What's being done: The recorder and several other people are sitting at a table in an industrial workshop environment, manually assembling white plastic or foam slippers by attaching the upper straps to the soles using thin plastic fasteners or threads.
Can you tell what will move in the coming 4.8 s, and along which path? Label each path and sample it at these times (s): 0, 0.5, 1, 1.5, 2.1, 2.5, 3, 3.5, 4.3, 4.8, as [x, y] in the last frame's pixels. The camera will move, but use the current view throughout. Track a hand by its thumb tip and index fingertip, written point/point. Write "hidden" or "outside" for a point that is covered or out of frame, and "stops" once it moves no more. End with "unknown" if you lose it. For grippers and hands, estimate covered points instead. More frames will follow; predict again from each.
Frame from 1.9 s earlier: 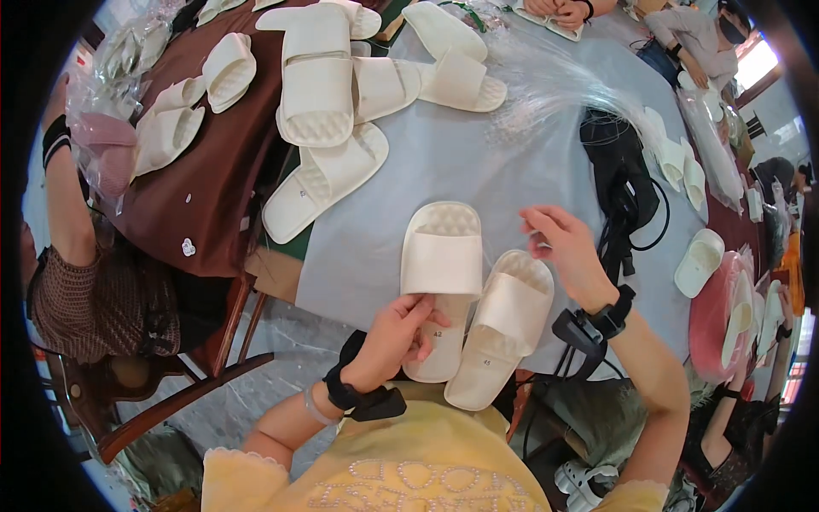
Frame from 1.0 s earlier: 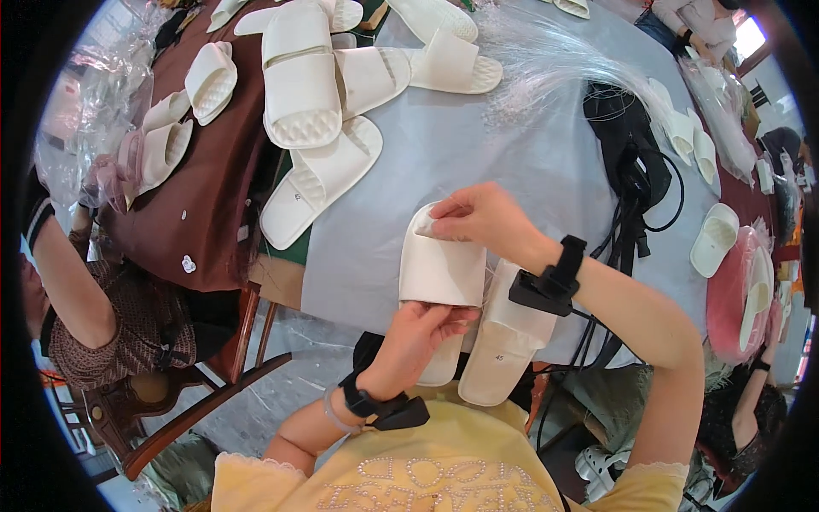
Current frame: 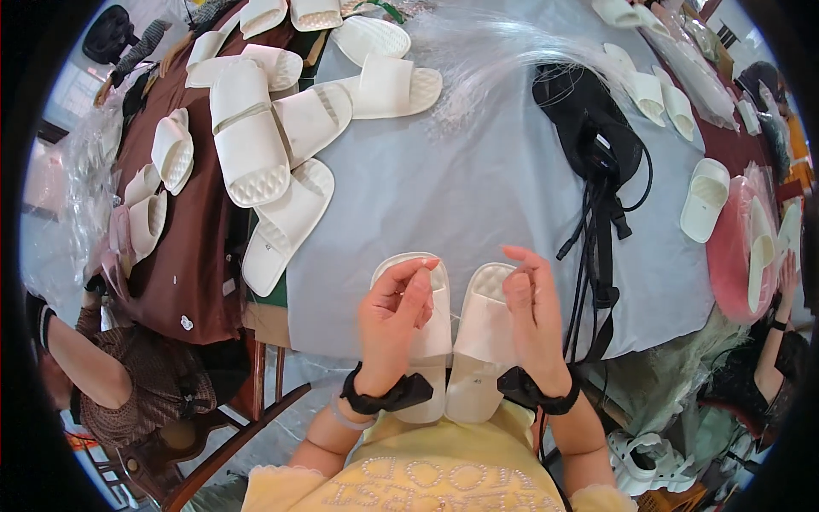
left hand: [424, 275]/[435, 263] [443, 294]/[447, 272] [453, 307]/[458, 294] [453, 314]/[460, 298] [456, 312]/[459, 295] [457, 315]/[462, 303] [455, 302]/[456, 299] [453, 301]/[453, 297] [456, 306]/[459, 297] [444, 303]/[447, 295]
right hand: [518, 277]/[503, 261] [494, 311]/[492, 302] [480, 312]/[485, 305] [473, 316]/[480, 309] [478, 310]/[484, 306] [475, 311]/[480, 307] [476, 305]/[481, 305] [469, 306]/[473, 303] [473, 307]/[477, 306] [473, 311]/[478, 309]

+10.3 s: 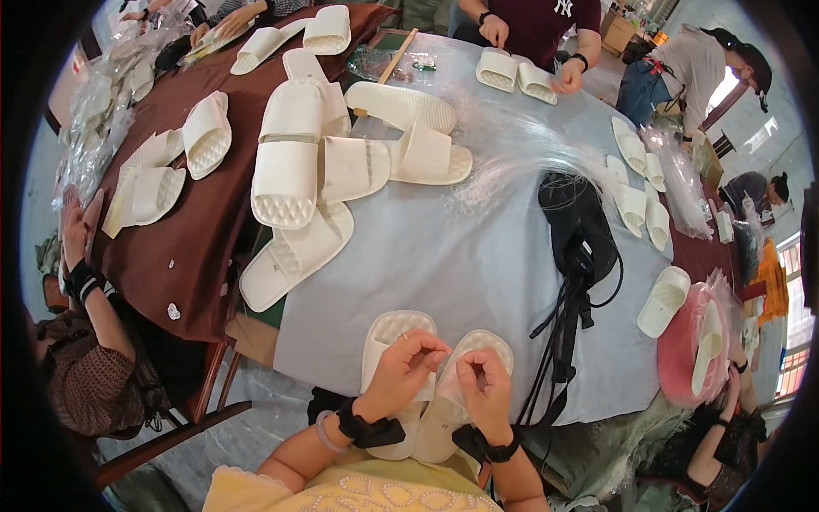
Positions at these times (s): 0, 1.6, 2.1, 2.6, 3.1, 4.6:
white slide slipper: [458, 394] [458, 394] [458, 394] [458, 394] [458, 394] [461, 364]
thin clear plastic fastener: [454, 356] [453, 360] [448, 360] [443, 361] [437, 362] hidden
left hand: [440, 356]/[444, 351] [443, 366]/[446, 359] [422, 341]/[420, 340] [413, 346]/[409, 348] [422, 355]/[421, 353] [379, 361]/[363, 330]
right hand: [460, 366]/[463, 363] [458, 366]/[461, 365] [438, 354]/[440, 350] [444, 361]/[447, 357] [449, 365]/[454, 360] [412, 392]/[432, 367]

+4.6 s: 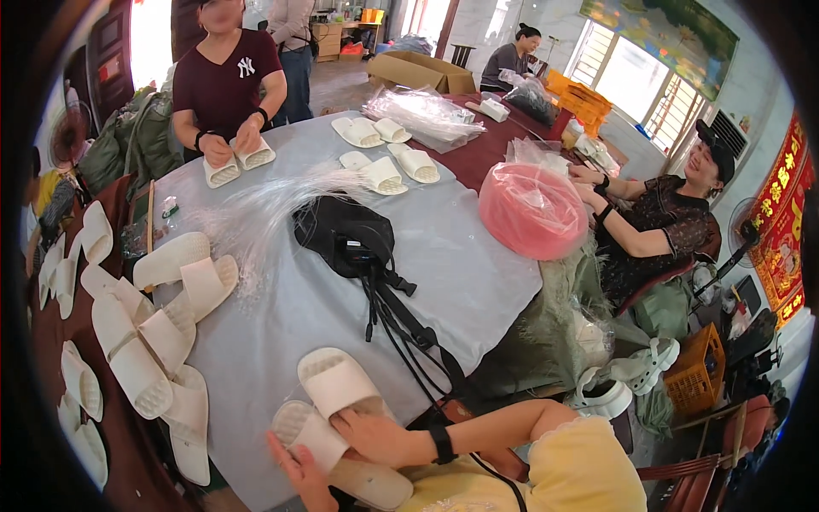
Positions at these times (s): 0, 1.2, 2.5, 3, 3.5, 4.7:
left hand: [300, 447]/[274, 436] [541, 439]/[549, 404] outside/[567, 491] outside/[591, 510] outside [285, 470]/[272, 448]
right hand: [343, 448]/[334, 420] [293, 250]/[295, 252] [189, 408]/[181, 403] [79, 291]/[77, 288] [123, 457]/[114, 448] [225, 352]/[222, 349]

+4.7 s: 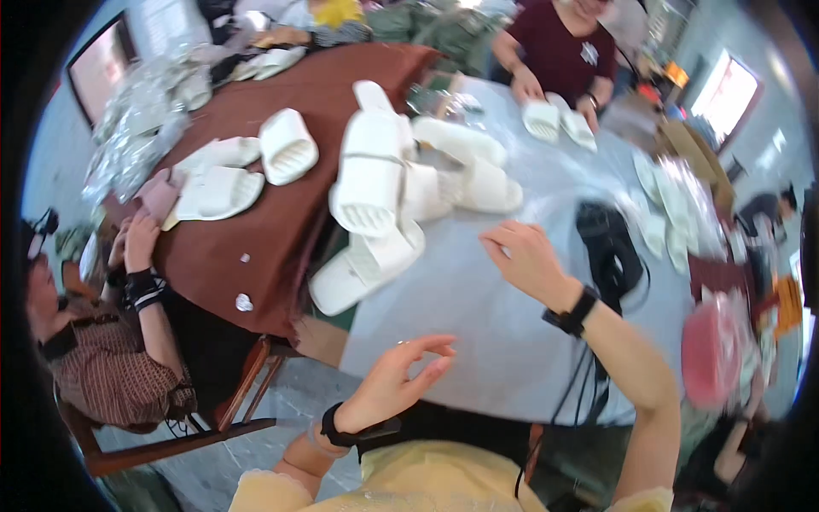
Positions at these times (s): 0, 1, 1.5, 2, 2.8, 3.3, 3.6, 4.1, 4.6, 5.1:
white slide slipper: [372, 141] [438, 245] [415, 309] [463, 324] [463, 324] [463, 324] [463, 324] [463, 324] [464, 334] [464, 345]
white slide slipper: [366, 188] [471, 333] [560, 369] [527, 349] [527, 349] [527, 349] [527, 349] [527, 349] [527, 349] [527, 360]
left hand: [445, 366]/[450, 341] [389, 284]/[424, 263] [385, 283]/[419, 278] [368, 374]/[360, 366] [546, 363]/[511, 344] [457, 391]/[459, 364] [445, 364]/[443, 338] [441, 361]/[441, 334] [452, 371]/[443, 341] [450, 349]/[439, 313]
right hand: [485, 242]/[482, 237] [506, 338]/[507, 307] [582, 390]/[570, 376] [572, 369]/[572, 345] [486, 297]/[487, 277] [654, 443]/[660, 430] [663, 492]/[668, 481] [678, 461]/[684, 448] [602, 385]/[602, 368] [537, 364]/[552, 327]

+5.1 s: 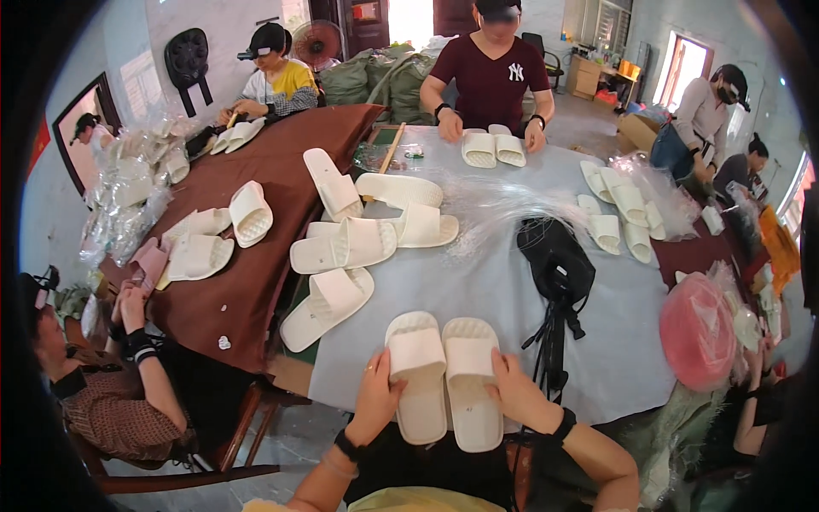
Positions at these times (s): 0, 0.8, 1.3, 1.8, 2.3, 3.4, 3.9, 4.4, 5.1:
thin clear plastic fastener: hidden hidden [495, 462] [465, 478] [485, 482] [479, 361] [501, 363] [483, 372] [472, 414]
left hand: [404, 379]/[389, 348] [408, 425]/[398, 402] [444, 420]/[464, 411] [395, 430]/[405, 418] [425, 440]/[429, 445] [486, 385]/[488, 383] [494, 418]/[482, 391] [472, 418]/[471, 409] [412, 427]/[430, 429]
right hand: [489, 385]/[498, 349] [498, 279]/[496, 276] [524, 471]/[525, 464] [544, 436]/[538, 436] [536, 430]/[534, 425] [480, 349]/[487, 359] [507, 321]/[496, 330] [494, 320]/[485, 326] [496, 315]/[486, 320]

